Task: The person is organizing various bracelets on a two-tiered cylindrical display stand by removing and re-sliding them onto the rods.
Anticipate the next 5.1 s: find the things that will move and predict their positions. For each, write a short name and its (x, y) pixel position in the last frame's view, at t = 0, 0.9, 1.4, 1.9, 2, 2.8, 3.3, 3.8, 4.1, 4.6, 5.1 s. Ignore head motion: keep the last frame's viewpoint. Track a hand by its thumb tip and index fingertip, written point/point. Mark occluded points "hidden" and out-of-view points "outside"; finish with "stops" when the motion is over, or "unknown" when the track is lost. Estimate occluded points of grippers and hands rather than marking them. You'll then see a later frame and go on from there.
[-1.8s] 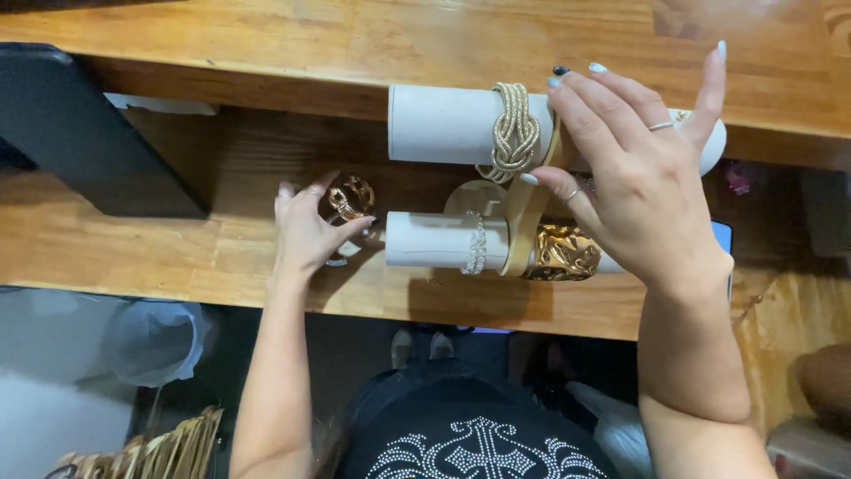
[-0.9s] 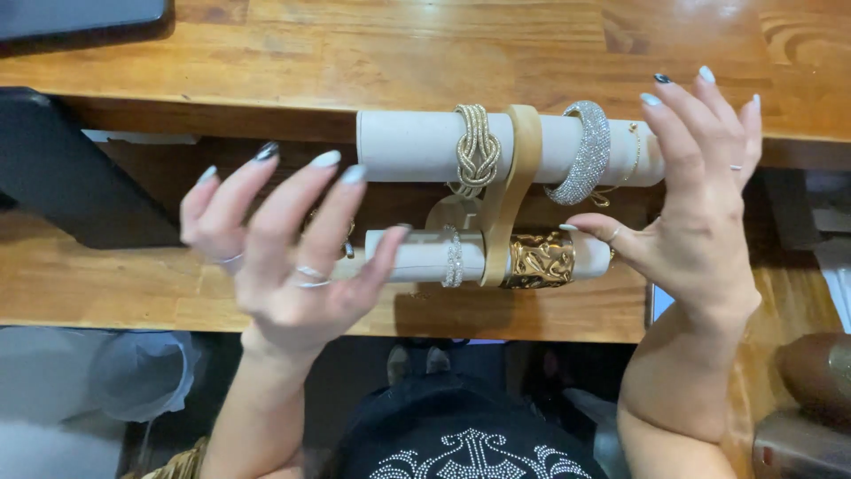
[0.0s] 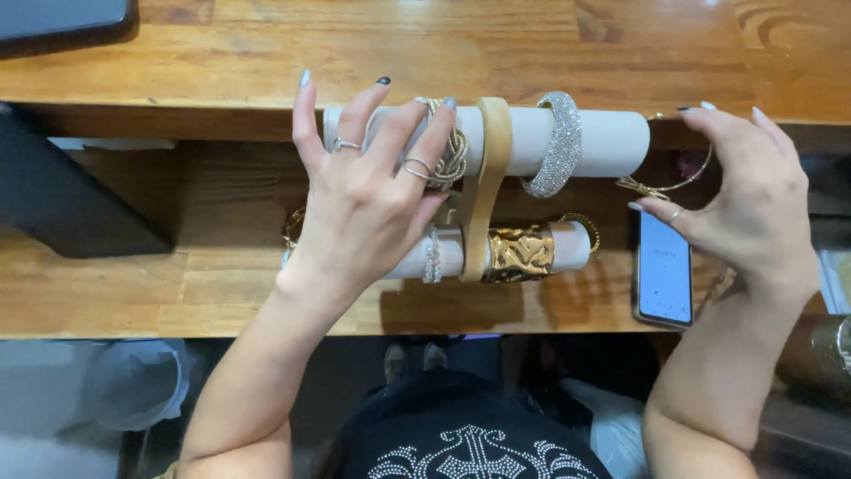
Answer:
wide hammered gold cuff: (520, 253) (520, 253) (520, 253) (494, 254) (495, 254) (495, 256) (520, 262) (637, 274) (585, 292) (600, 293) (579, 273)
narrow crystal bracelet: (432, 254) (432, 255) (432, 250) (361, 255) (347, 247) (324, 265) stops
thin gold bow bangle: (665, 160) (549, 223) hidden hidden hidden hidden hidden hidden (543, 217) stops
left hand: (432, 192)/(445, 113) (426, 275)/(432, 243) (433, 265)/(440, 239) (368, 272)/(365, 231) (353, 267)/(350, 228) (349, 283)/(313, 228) (377, 265)/(378, 225) (369, 273)/(367, 230) (388, 282)/(364, 229) (392, 281)/(356, 234) (410, 197)/(395, 151)
right hand: (640, 203)/(689, 117) (552, 266)/(566, 230) (470, 303)/(465, 273) (473, 277)/(450, 256) (474, 277)/(453, 256) (473, 290)/(473, 257) (504, 288)/(515, 231) (605, 283)/(684, 235) (561, 300)/(612, 268) (580, 304)/(633, 269) (653, 265)/(694, 245)

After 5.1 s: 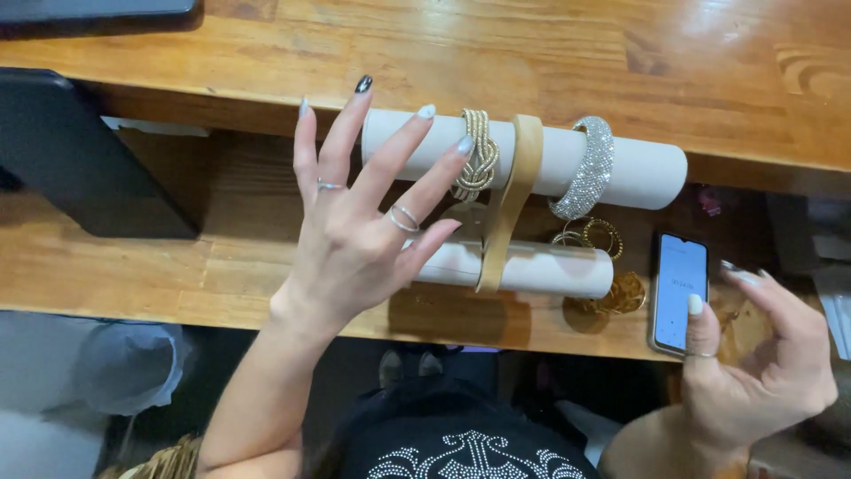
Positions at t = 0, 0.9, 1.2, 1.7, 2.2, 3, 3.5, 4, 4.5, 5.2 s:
gold rope-knot bracelet: (476, 157) (343, 142) (333, 222) (339, 234) stops
wide rounded rhinestone bangle: (589, 169) (599, 167) (604, 164) (606, 167) (655, 175) (629, 278) (598, 271) (552, 271) stops
narrow crystal bracelet: (362, 263) (362, 263) (362, 263) (362, 263) (362, 263) (362, 263) (360, 262) (358, 261) (356, 260) (328, 235)
left hand: (462, 203)/(462, 157) (366, 174)/(333, 109) (352, 243)/(324, 200) (346, 231)/(305, 179) (394, 169)/(420, 114) (359, 240)/(312, 182) (384, 270)/(373, 229) (389, 272)/(377, 230) (357, 269)/(349, 267) (305, 240)/(308, 232)
right hand: (697, 293)/(741, 277) (568, 206)/(589, 125) (575, 225)/(596, 125) (570, 225)/(606, 118) (609, 223)/(655, 131) (594, 320)/(639, 240) (572, 317)/(600, 237) (523, 320)/(555, 237) (571, 329)/(616, 268) (575, 314)/(606, 269)

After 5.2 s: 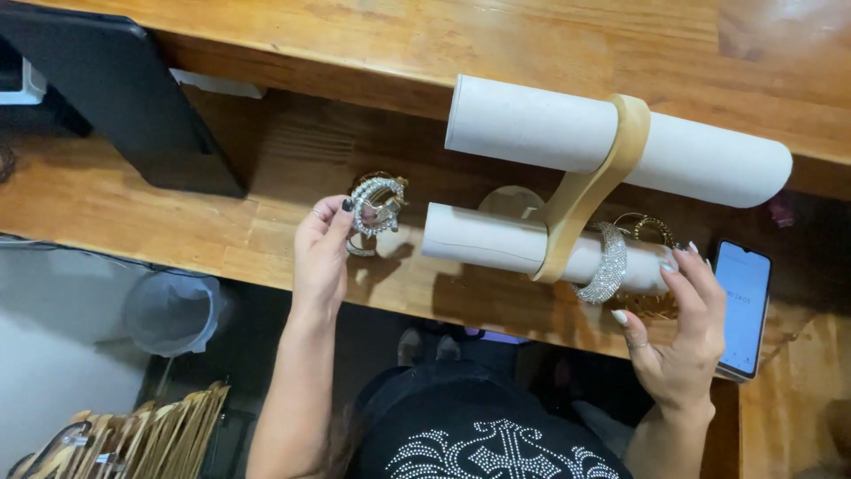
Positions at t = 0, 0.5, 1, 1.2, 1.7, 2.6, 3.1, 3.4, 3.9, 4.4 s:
gold rope-knot bracelet: (384, 204) (356, 144) stops
wide hammered gold cuff: (646, 303) (646, 303) (646, 303) (646, 303) (646, 303) (646, 303) (794, 277) (813, 191) (766, 177) (695, 161)
narrow crystal bracelet: (375, 206) (401, 197) (420, 234) (436, 232) (464, 226) (515, 245) stops
left hand: (351, 210)/(354, 201) (379, 200)/(385, 196) (426, 266)/(415, 255) (439, 268)/(414, 192) (461, 257)/(438, 185) (374, 264)/(361, 203) (397, 198)/(343, 113) (452, 166)/(430, 71) (468, 150)/(464, 83) (469, 155)/(468, 83)
right hand: (624, 312)/(666, 269) (624, 312)/(659, 279) (625, 288)/(664, 247) (623, 284)/(658, 247) (620, 282)/(657, 244) (676, 304)/(697, 288) (827, 298)/(830, 302) outside/(841, 215) (783, 191)/(811, 173) (632, 200)/(700, 128)

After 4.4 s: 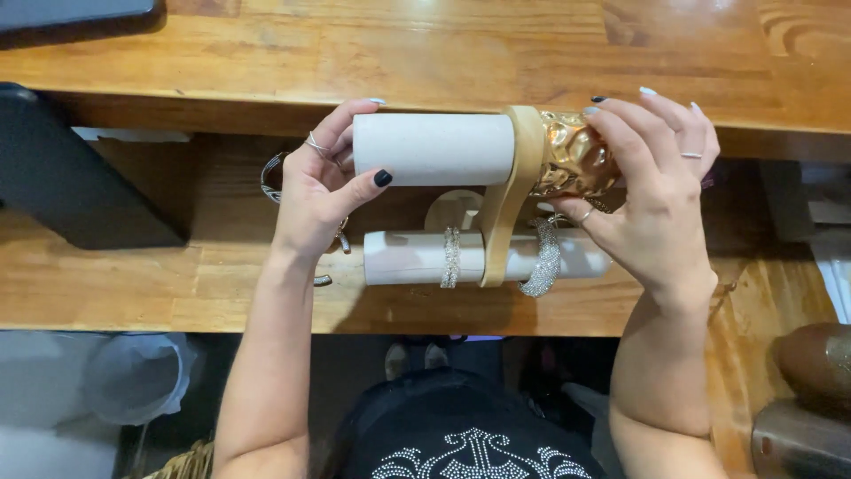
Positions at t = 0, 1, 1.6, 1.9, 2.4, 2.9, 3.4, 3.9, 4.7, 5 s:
gold rope-knot bracelet: (275, 178) (275, 178) (344, 159) (351, 134) (361, 125) (425, 149) (477, 153) (484, 142) stops
left hand: (386, 176)/(374, 107) (259, 207)/(275, 184) (336, 162)/(338, 155) (350, 137)/(350, 127) (346, 127)/(358, 100) (397, 206)/(393, 119) (452, 199)/(457, 107) (412, 224)/(364, 140) (382, 257)/(364, 223) (400, 266)/(382, 228)
right hand: (549, 193)/(591, 120) (611, 306)/(636, 259) (603, 239)/(649, 181) (503, 182)/(523, 105) (498, 198)/(511, 134) (497, 194)/(508, 128) (496, 197)/(509, 121) (714, 254)/(759, 226) (551, 255)/(558, 228) (532, 275)/(529, 221)

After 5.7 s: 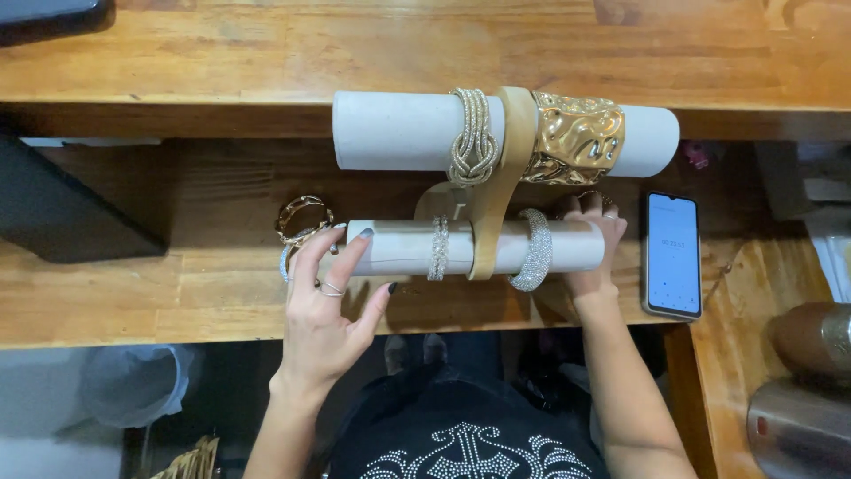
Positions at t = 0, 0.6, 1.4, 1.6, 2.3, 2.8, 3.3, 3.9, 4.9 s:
gold chain-link bracelet: (304, 220) (304, 220) (304, 220) (304, 220) (304, 220) (304, 220) (304, 220) (297, 225) (365, 353)
thin gold bow bangle: (589, 208) (639, 213) (593, 247) (587, 249) (591, 263) (566, 258) stops
left hand: (383, 282)/(366, 237) (380, 284)/(362, 244) (390, 284)/(359, 243) (396, 281)/(362, 241) (394, 278)/(361, 240) (390, 279)/(361, 242) (389, 284)/(348, 236) (314, 250)/(297, 226) (352, 364)/(354, 346)
right hand: (565, 236)/(568, 233) (639, 206)/(659, 201) (600, 224)/(587, 217) (600, 221)/(591, 213) (578, 284)/(558, 221) (545, 282)/(554, 215) (548, 284)/(564, 209) (586, 313)/(623, 267) (398, 361)/(399, 338)

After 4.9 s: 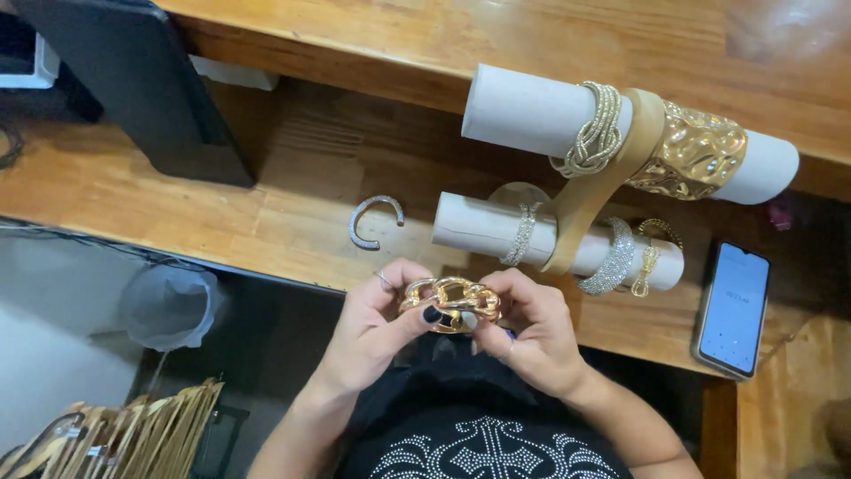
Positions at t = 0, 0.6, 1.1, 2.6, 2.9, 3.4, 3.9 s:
gold chain-link bracelet: (449, 303) (435, 289) (451, 243) hidden (470, 220) (466, 223) (486, 223)
left hand: (434, 310)/(433, 298) (461, 306)/(447, 248) (472, 236)/(446, 222) (510, 234)/(490, 177) (486, 268)/(480, 177) (455, 255)/(465, 198) (479, 275)/(465, 185)
right hand: (467, 323)/(472, 303) (455, 308)/(440, 290) (451, 279)/(438, 273) (460, 325)/(433, 283) (731, 354)/(800, 304) (640, 281)/(664, 216) (708, 255)/(745, 223)

